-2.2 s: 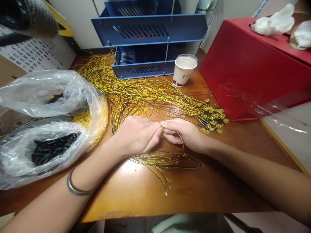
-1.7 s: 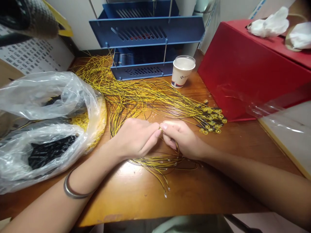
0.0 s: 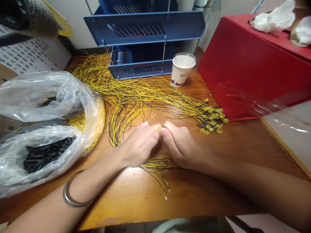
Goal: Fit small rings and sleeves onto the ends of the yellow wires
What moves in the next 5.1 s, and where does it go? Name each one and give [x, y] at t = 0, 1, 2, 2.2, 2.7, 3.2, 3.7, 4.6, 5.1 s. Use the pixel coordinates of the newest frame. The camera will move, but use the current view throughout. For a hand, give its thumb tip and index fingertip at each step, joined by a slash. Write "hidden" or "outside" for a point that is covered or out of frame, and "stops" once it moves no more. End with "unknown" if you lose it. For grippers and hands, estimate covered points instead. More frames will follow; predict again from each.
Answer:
yellow and black wire with ring end: [160, 129] [160, 129] [166, 128] [168, 127] [165, 125] [160, 122] stops
left hand: [160, 132]/[153, 144] [161, 132]/[154, 145] [167, 136]/[159, 136] [167, 134]/[167, 125] [164, 128]/[164, 125] [161, 126]/[162, 123] [161, 128]/[164, 124] stops
right hand: [162, 131]/[167, 141] [163, 130]/[167, 142] [167, 122]/[177, 144] [166, 120]/[176, 145] [166, 122]/[164, 140] [163, 123]/[160, 126] [162, 124]/[157, 130] [162, 124]/[157, 131] [161, 129]/[159, 132]

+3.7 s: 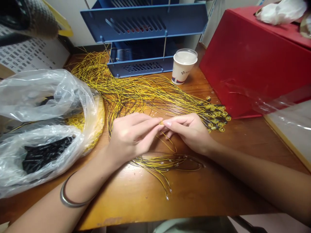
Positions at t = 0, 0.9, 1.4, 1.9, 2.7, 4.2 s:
yellow and black wire with ring end: [161, 123] [162, 123] [161, 123] [160, 126] [163, 133] [162, 135]
left hand: [162, 127]/[165, 123] [162, 129]/[167, 124] [161, 128]/[167, 124] [164, 130]/[168, 124] [164, 139]/[167, 127] [161, 137]/[168, 129]
right hand: [163, 123]/[158, 129] [163, 123]/[158, 130] [162, 128]/[160, 131] [161, 134]/[163, 130] [164, 133]/[158, 142] [165, 135]/[158, 148]

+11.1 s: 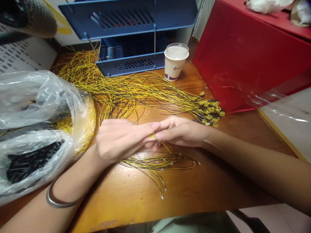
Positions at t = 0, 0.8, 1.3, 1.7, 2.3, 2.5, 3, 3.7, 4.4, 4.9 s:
yellow and black wire with ring end: [153, 135] [151, 131] [152, 131] [152, 131] [152, 131] [153, 131] [153, 131] [153, 129] stops
left hand: [153, 138]/[156, 128] [151, 137]/[155, 125] [152, 137]/[159, 128] [152, 137]/[159, 127] [151, 137]/[157, 126] [151, 136]/[159, 125] [153, 137]/[160, 125] [150, 133]/[156, 120] [150, 132]/[157, 122] [150, 129]/[158, 125]
right hand: [156, 139]/[146, 144] [152, 133]/[145, 140] [154, 130]/[148, 141] [153, 133]/[147, 141] [154, 130]/[147, 138] [155, 129]/[148, 139] [154, 129]/[149, 143] [157, 127]/[153, 139] [154, 127]/[154, 135] [153, 126]/[153, 134]

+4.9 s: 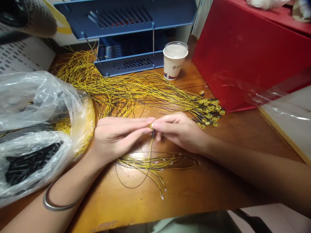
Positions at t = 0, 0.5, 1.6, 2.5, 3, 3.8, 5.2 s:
left hand: [149, 130]/[157, 125] [151, 132]/[157, 129] [151, 133]/[159, 130] [150, 134]/[154, 131] [151, 134]/[155, 131] [150, 134]/[157, 129] [152, 135]/[157, 130]
right hand: [152, 127]/[152, 135] [152, 127]/[155, 137] [153, 128]/[153, 137] [152, 130]/[152, 135] [152, 129]/[152, 135] [153, 126]/[153, 137] [154, 129]/[155, 141]

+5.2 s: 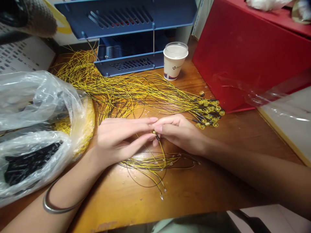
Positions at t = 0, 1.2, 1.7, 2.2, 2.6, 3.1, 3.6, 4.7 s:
left hand: [152, 135]/[157, 131] [152, 132]/[156, 124] [150, 133]/[155, 125] stops

